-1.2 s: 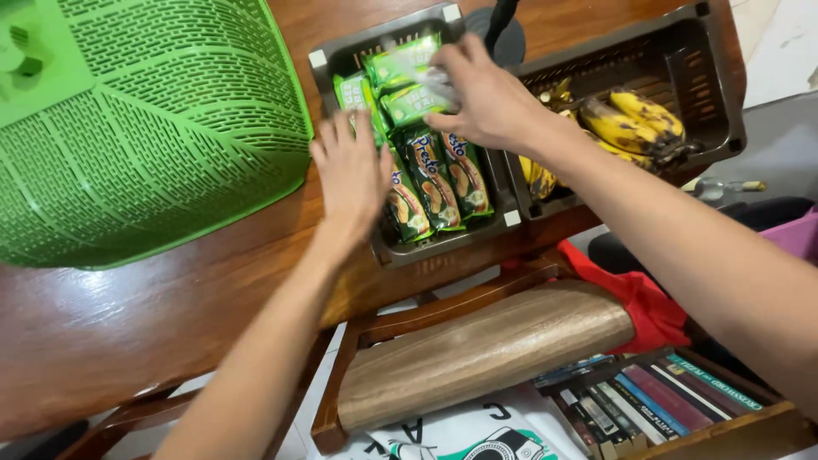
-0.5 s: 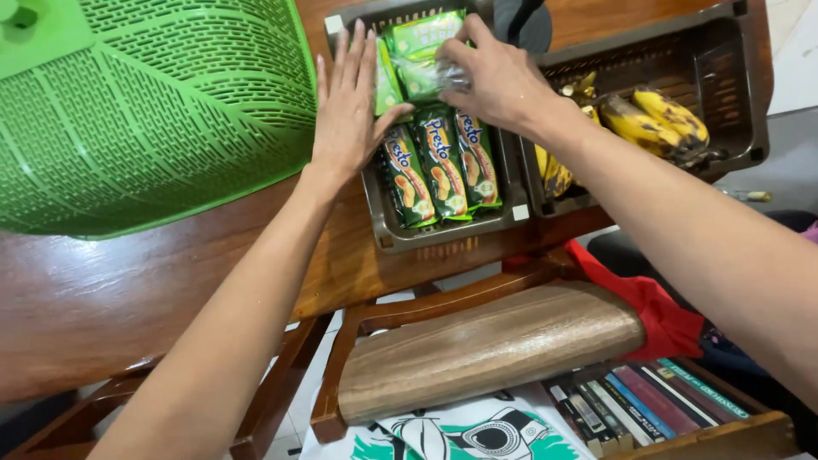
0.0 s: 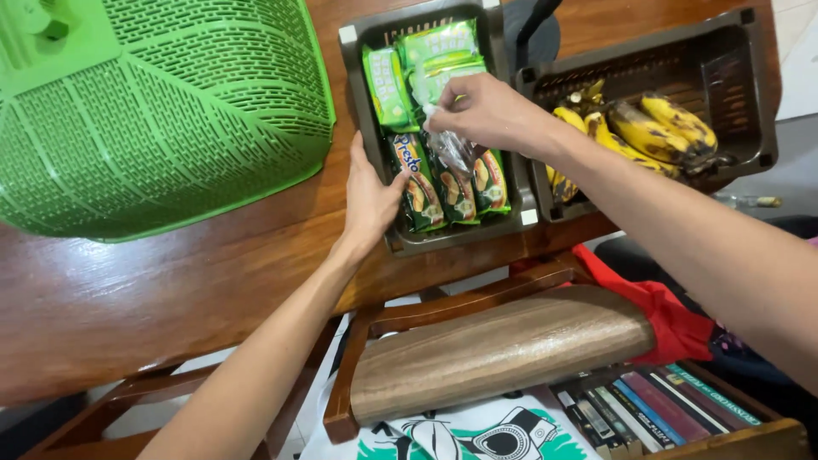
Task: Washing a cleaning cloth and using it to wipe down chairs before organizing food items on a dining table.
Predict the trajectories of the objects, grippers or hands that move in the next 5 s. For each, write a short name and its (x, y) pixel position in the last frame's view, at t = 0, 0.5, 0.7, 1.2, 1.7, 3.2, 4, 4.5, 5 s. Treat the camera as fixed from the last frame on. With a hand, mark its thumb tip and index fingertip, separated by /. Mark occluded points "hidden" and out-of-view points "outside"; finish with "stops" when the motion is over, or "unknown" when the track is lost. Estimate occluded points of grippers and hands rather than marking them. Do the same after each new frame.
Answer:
small clear plastic bag of brown food: (449, 146) (450, 169) (419, 195) (410, 202) stops
black gooseneck phone stand: (533, 23) (533, 23) (533, 23) (533, 23) (533, 23) (533, 23) (535, 2) (537, 8) (528, 6)
left hand: (406, 171)/(357, 130) (395, 173)/(357, 131) (390, 172)/(357, 134) (381, 177)/(374, 158) (376, 177)/(370, 153) (554, 229)/(564, 169) stops
right hand: (434, 126)/(444, 124) (439, 148)/(444, 145) (403, 184)/(422, 181) (448, 142)/(463, 147) (749, 66)/(758, 66) (737, 80)/(745, 65) (531, 1)/(540, 1) (532, 10)/(540, 11) (526, 15)/(533, 8)

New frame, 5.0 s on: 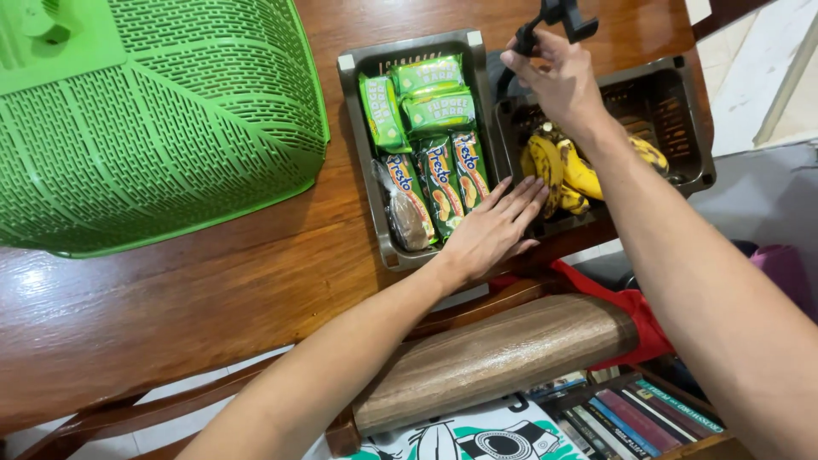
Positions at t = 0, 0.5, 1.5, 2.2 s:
left hand: (534, 245)/(544, 189) (535, 251)/(540, 188) (366, 132)/(344, 104) (369, 138)/(342, 110)

